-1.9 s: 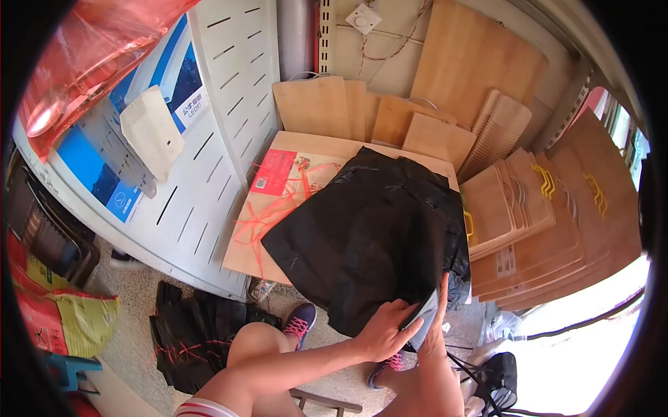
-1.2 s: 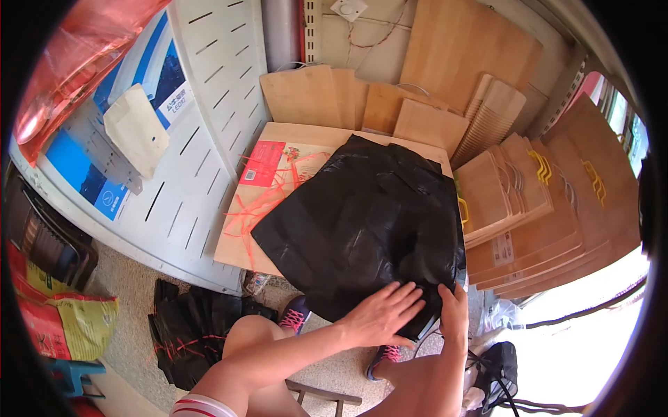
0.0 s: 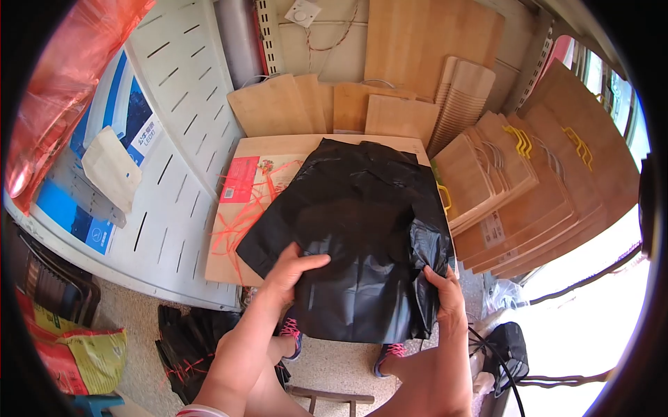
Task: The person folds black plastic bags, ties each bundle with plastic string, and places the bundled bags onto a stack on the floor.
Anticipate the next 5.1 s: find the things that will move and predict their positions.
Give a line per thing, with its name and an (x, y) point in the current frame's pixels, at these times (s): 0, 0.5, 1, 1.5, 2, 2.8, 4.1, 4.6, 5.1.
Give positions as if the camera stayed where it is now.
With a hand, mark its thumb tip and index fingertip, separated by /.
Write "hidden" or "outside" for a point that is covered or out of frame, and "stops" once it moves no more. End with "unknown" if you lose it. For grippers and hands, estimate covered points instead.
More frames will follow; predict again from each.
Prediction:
black plastic bag: (365, 271) (357, 267) (369, 269) (362, 263) (360, 263) (382, 265) (383, 262) (386, 262) (374, 263)
left hand: (328, 258)/(326, 238) (313, 246)/(315, 248) (347, 265)/(347, 249) (331, 264)/(333, 259) (336, 266)/(337, 256) (365, 270)/(361, 250) (370, 277)/(364, 256) (364, 275)/(364, 257) (366, 275)/(369, 270)
right hand: (425, 269)/(427, 258) (406, 272)/(408, 258) (405, 274)/(408, 257) (419, 262)/(433, 244) (358, 277)/(368, 251) (360, 282)/(359, 271) (401, 282)/(419, 269) (395, 275)/(412, 267) (371, 275)/(390, 247)

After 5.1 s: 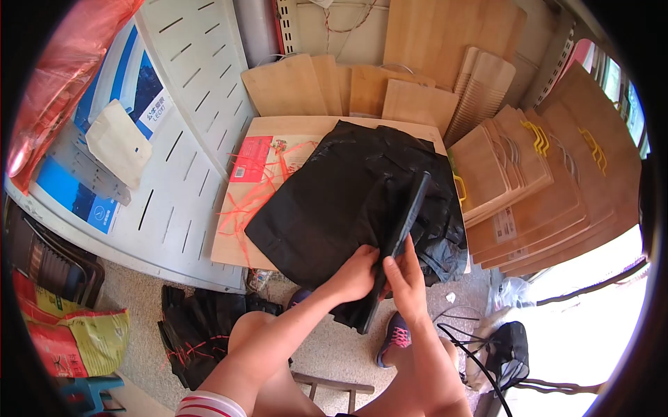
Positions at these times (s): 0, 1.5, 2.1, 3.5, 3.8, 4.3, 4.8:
black plastic bag: (388, 250) (389, 254) (381, 259) (384, 266) (384, 261) (421, 250) (361, 261)
red plastic string: hidden hidden hidden (247, 207) (247, 204) (392, 215) (407, 218)
left hand: (379, 262)/(383, 257) (378, 251)/(373, 222) (367, 238)/(371, 227) (244, 231)/(239, 232) (236, 227)/(230, 224) (377, 269)/(378, 264) (320, 252)/(317, 249)
right hand: (386, 262)/(405, 235) (386, 270)/(380, 256) (389, 294)/(378, 266) (388, 274)/(391, 251) (389, 272)/(391, 248) (426, 271)/(424, 241) (369, 257)/(381, 233)

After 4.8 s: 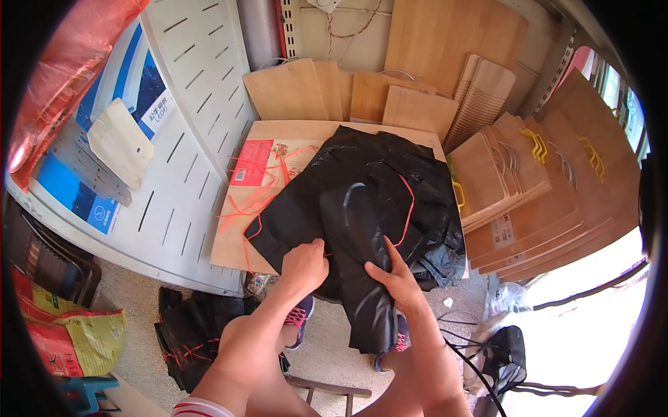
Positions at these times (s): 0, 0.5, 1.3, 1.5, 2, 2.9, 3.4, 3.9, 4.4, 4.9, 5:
black plastic bag: (362, 266) (358, 250) (358, 247) (358, 247) (358, 247) (359, 247) (352, 251) stops
red plastic string: (407, 224) (409, 211) (389, 211) (389, 211) (398, 230) (373, 247) (368, 242) (370, 252) (366, 244) stops
left hand: (320, 256)/(317, 253) (336, 263)/(332, 262) (345, 254)/(348, 260) (345, 251)/(348, 258) (364, 268)/(366, 271) (369, 241)/(370, 237) (367, 253)/(365, 250) (360, 256)/(364, 254) (349, 241)/(353, 242) (344, 249)/(346, 248) (348, 244)/(350, 245)
right hand: (369, 262)/(381, 238) (387, 234)/(395, 223) (385, 230)/(383, 224) (389, 228)/(385, 224) (408, 228)/(410, 216) (371, 251)/(367, 250) (373, 252)/(369, 248) (379, 251)/(380, 248) (382, 247)/(386, 248) (394, 248)/(398, 250) (392, 247)/(396, 249)

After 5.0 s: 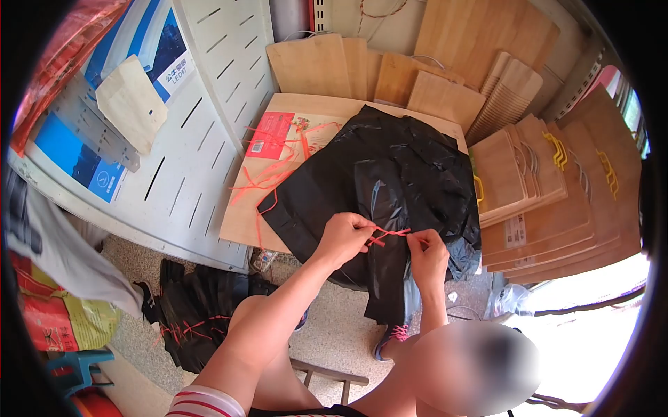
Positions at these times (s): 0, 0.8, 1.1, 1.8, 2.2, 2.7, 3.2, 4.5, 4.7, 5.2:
red plastic string: (388, 232) (371, 223) (378, 221) (384, 222) (386, 213) (379, 213) (377, 224) (373, 227) (374, 228) (368, 229)
left hand: (370, 227)/(372, 229) (354, 215)/(351, 215) (370, 223)/(365, 223) (378, 225)/(377, 222) (375, 221)/(374, 219) (370, 223)/(374, 221) (371, 223)/(371, 223) (368, 217)/(364, 220) (363, 217)/(359, 218) (342, 205)/(338, 199)
right hand: (414, 234)/(417, 237) (392, 221)/(391, 224) (392, 221)/(392, 221) (389, 225)/(392, 222) (386, 228)/(386, 219) (381, 227)/(382, 218) (381, 233)/(383, 233) (384, 231)/(386, 222) (384, 234)/(387, 223) (385, 236)/(389, 233)

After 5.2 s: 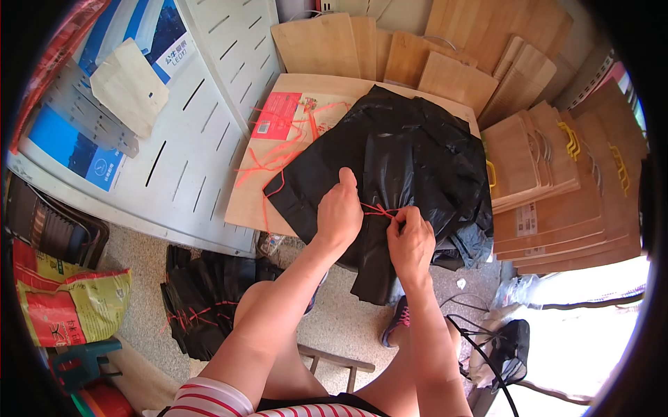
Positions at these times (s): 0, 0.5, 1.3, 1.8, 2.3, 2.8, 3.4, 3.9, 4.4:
black plastic bag: (383, 216) (380, 223) (183, 332) (190, 310) (181, 310) stops
red plastic string: (382, 213) (379, 208) (191, 328) (180, 321) stops
black plastic bag: (342, 174) (342, 174) (342, 174) (342, 174) (342, 174) (384, 191) (395, 192) (403, 192) (401, 179)
left hand: (353, 187)/(348, 181) (394, 203)/(384, 195) (181, 319)/(176, 310) (200, 299)/(180, 288) (331, 202)/(289, 185) (338, 208)/(297, 185) (346, 197)/(323, 172) (376, 233)/(399, 187) (377, 197)/(387, 181)
right hand: (397, 220)/(402, 217) (403, 216)/(400, 218) (436, 238)/(424, 223) (430, 231)/(428, 220) (441, 250)/(433, 257) (382, 266)/(380, 273) (399, 261)/(387, 264) (470, 218)/(447, 213) (387, 263)/(398, 230)

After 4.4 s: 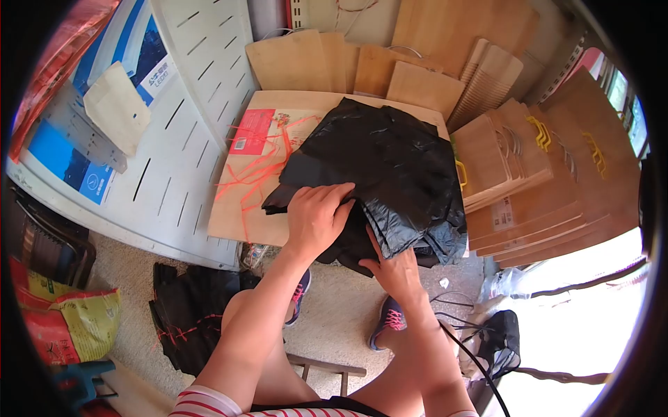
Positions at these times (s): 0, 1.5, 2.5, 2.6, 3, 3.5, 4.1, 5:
black plastic bag: (365, 182) (367, 186) (358, 197) (362, 199) (361, 201) (384, 194) (393, 205) (401, 205)
left hand: (344, 201)/(352, 185) (344, 233)/(368, 202) (328, 241)/(346, 232) (335, 242)/(348, 233) (330, 253)/(341, 250) (345, 228)/(346, 227) (328, 231)/(349, 219) (379, 217)/(397, 226)
right hand: (361, 264)/(369, 232) (358, 269)/(355, 266) (409, 227)/(445, 202) (416, 225)/(448, 205) (429, 217)/(448, 202) (461, 219)/(466, 214) (471, 232)/(470, 224) (424, 258)/(407, 231)

